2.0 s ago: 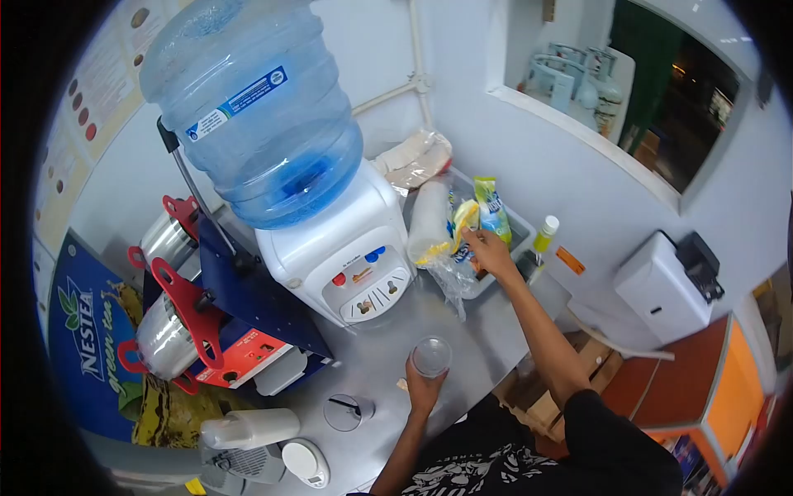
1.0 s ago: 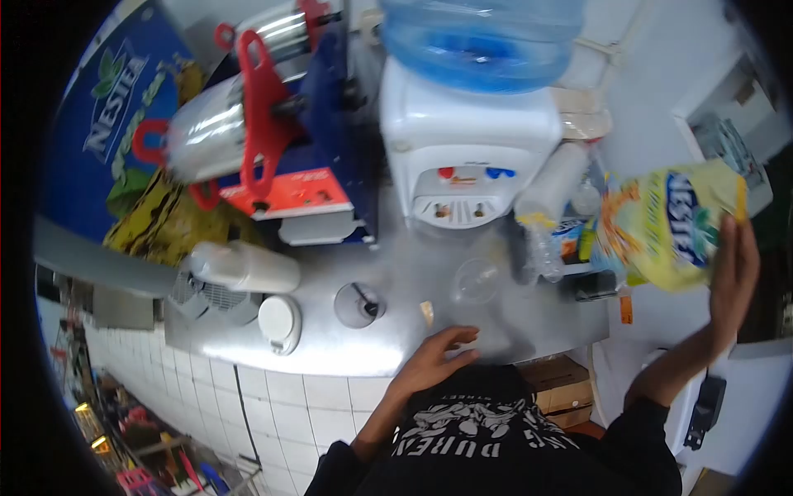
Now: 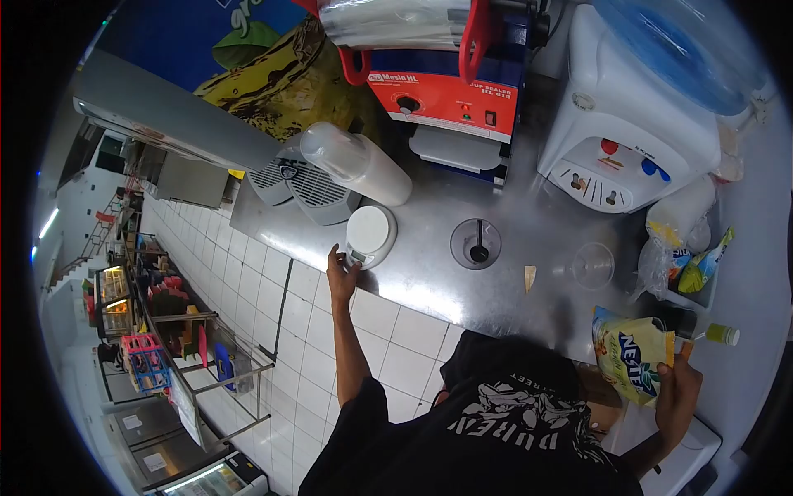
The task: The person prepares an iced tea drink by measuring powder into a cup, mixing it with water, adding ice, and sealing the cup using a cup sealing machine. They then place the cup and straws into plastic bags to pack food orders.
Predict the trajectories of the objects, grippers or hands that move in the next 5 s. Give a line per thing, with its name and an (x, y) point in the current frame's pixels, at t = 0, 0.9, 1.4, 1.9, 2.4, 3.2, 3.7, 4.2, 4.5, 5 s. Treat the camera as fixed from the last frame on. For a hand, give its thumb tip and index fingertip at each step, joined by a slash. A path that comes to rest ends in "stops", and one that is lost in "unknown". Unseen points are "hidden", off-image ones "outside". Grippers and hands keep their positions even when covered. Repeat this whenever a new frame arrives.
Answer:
clear plastic cup: (591, 264) (591, 264) (591, 264) (591, 264) (591, 264) (591, 264) (597, 265) (570, 279) stops
yellow Nestea lemon tea pouch: (632, 356) (623, 370) (636, 374) (640, 374) (641, 376) (637, 379) (636, 385) (626, 376) (619, 380) (606, 351)
white digital kitchen scale: (370, 236) (371, 236) (391, 264) (522, 315) (530, 275) (547, 285) stops
left hand: (360, 264)/(337, 244) (379, 248)/(365, 211) (407, 276)/(386, 233) (534, 344)/(557, 300) (546, 271)/(531, 237) (555, 276)/(565, 240) (592, 294)/(614, 252) (569, 310)/(589, 258) (582, 390)/(612, 330) (591, 345)/(593, 328)
right hand: (663, 366)/(664, 368) (647, 384)/(650, 382) (655, 389)/(658, 387) (662, 387)/(664, 396) (664, 386)/(665, 400) (658, 392)/(658, 398) (656, 397)/(656, 405) (648, 388)/(651, 396) (635, 399)/(642, 398) (630, 319)/(638, 319)

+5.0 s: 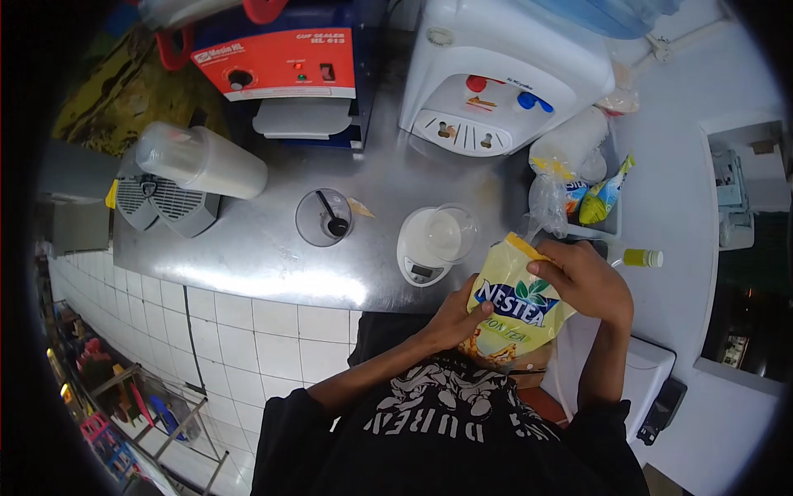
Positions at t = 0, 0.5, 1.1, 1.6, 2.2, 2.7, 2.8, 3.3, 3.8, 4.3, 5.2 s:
left hand: (495, 301)/(492, 281) (480, 283)/(480, 269) (468, 275)/(478, 274) (463, 271)/(489, 279) (464, 278)/(494, 285) (467, 273)/(495, 280) (467, 273)/(498, 281) (464, 268)/(500, 274) (467, 269)/(503, 273) (470, 268)/(504, 275) (503, 312)/(501, 290)
right hand: (533, 266)/(542, 263) (564, 270)/(541, 243) (527, 259)/(521, 251) (518, 247)/(512, 237) (519, 244)/(511, 234) (523, 242)/(517, 228) (522, 239)/(515, 227) (520, 233)/(514, 219) (520, 231)/(518, 213) (526, 236)/(523, 219) (558, 308)/(560, 302)

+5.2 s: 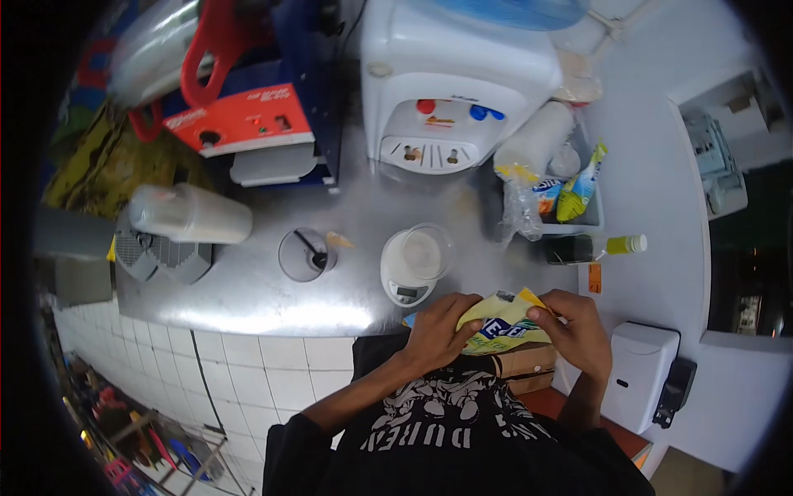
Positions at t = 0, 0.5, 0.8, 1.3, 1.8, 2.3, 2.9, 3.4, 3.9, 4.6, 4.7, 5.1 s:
clear plastic cup: (426, 252) (426, 252) (422, 256) (425, 256) (417, 244) (390, 293) (371, 290) (391, 179) (409, 143) stops
yellow Nestea lemon tea pouch: (498, 322) (516, 294) (618, 251) (584, 151) (576, 160) stops
black spoon: (312, 252) (312, 252) (312, 252) (312, 252) (312, 252) (314, 257) (309, 241) (445, 150) (452, 165) (442, 182) (442, 182) (442, 169)
left hand: (480, 322)/(477, 301) (445, 318)/(422, 280) (436, 291)/(384, 247) (442, 278)/(407, 239) (434, 268)/(391, 228) (408, 310)/(368, 276) (390, 308)/(347, 277) (407, 202)/(368, 167) (431, 158)/(398, 124) stops
right hand: (531, 311)/(533, 305) (570, 308)/(572, 302) (684, 231)/(669, 240) (623, 130)/(619, 137) (601, 146)/(623, 143) (319, 243)/(313, 246) (327, 226)/(325, 219) (477, 150)/(478, 148) (476, 156)/(477, 156) (474, 163)/(472, 164) stops

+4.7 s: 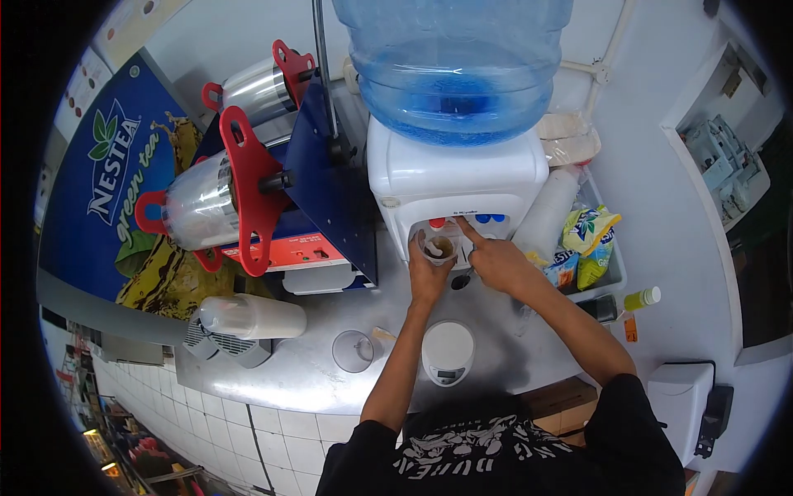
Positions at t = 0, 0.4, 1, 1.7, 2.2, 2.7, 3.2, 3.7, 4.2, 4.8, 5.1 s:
clear plastic cup: (437, 244) (435, 248) (457, 300) (481, 344) (486, 339) (488, 338) (488, 336) (487, 332) (487, 330) (477, 298) (471, 252)
black spoon: (462, 280) (461, 270) (482, 308) (491, 342) (493, 337) (497, 339) (493, 340) (497, 331) (496, 327) (495, 292) (496, 245)
left hand: (455, 257)/(421, 231) (452, 260)/(418, 232) (473, 317)/(440, 287) (504, 355)/(463, 329) (507, 352)/(471, 323) (508, 350)/(472, 323) (508, 349)/(472, 321) (506, 345)/(470, 317) (508, 344)/(470, 315) (495, 314)/(458, 287) (489, 265)/(453, 240)
right hand: (484, 263)/(484, 263) (484, 263)/(481, 263) (510, 312)/(507, 304) (513, 350)/(510, 344) (516, 349)/(514, 343) (516, 347)/(512, 339) (510, 351)/(507, 345) (515, 349)/(511, 343) (516, 337)/(514, 331) (512, 298)/(511, 289) (507, 255)/(507, 244)

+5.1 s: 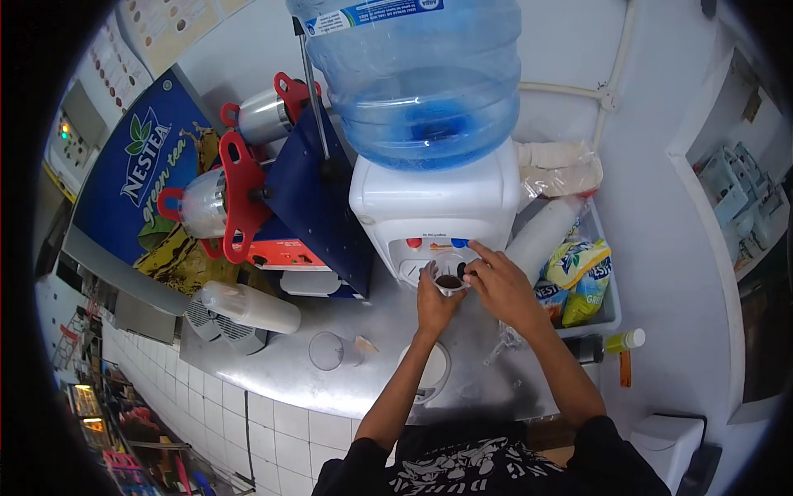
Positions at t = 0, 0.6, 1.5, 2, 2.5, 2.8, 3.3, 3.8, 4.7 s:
clear plastic cup: (449, 275) (457, 266) (457, 266) (456, 267) (455, 268) (455, 269) (456, 268) (455, 270) (367, 410)
black spoon: (463, 269) (468, 267) (468, 269) (468, 269) (467, 270) (467, 270) (468, 271) (469, 269) (426, 271)
left hand: (465, 290)/(432, 262) (470, 281)/(443, 252) (475, 279)/(449, 254) (474, 281)/(442, 259) (473, 281)/(442, 260) (474, 280)/(444, 259) (473, 280)/(444, 259) (473, 282)/(443, 260) (392, 417)/(350, 400)
right hand: (470, 279)/(472, 269) (471, 277)/(477, 250) (470, 276)/(475, 251) (469, 276)/(474, 252) (470, 279)/(474, 251) (469, 277)/(473, 252) (469, 278)/(473, 255) (473, 280)/(477, 262) (447, 272)/(455, 267)

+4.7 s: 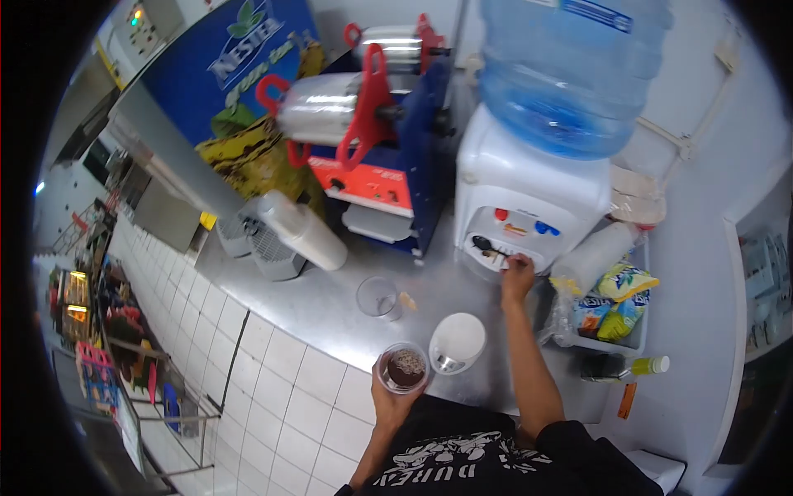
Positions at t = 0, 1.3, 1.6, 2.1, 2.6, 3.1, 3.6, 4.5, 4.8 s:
clear plastic cup: (404, 367) (265, 365) (290, 360) (297, 370) (297, 371) (299, 366) stops
red cooler lid: hidden (322, 301) (330, 299) (346, 284) (362, 284) (363, 277) stops
teal ice scoop: hidden hidden hidden hidden hidden (361, 299) (400, 287) (396, 307) (396, 276)
left hand: (428, 380)/(389, 352) (274, 361)/(256, 366) (299, 358)/(281, 360) (304, 366)/(286, 370) (298, 367)/(287, 372) (300, 364)/(289, 367) (303, 362)/(290, 368) (307, 357)/(291, 363) (308, 357)/(291, 363)
right hand: (511, 255)/(519, 253) (301, 300)/(294, 290) (308, 292)/(305, 287) (309, 274)/(307, 266) (377, 310)/(364, 286) (371, 306)/(365, 302) (406, 294)/(408, 291) (400, 314)/(404, 307) (396, 279)/(401, 273)

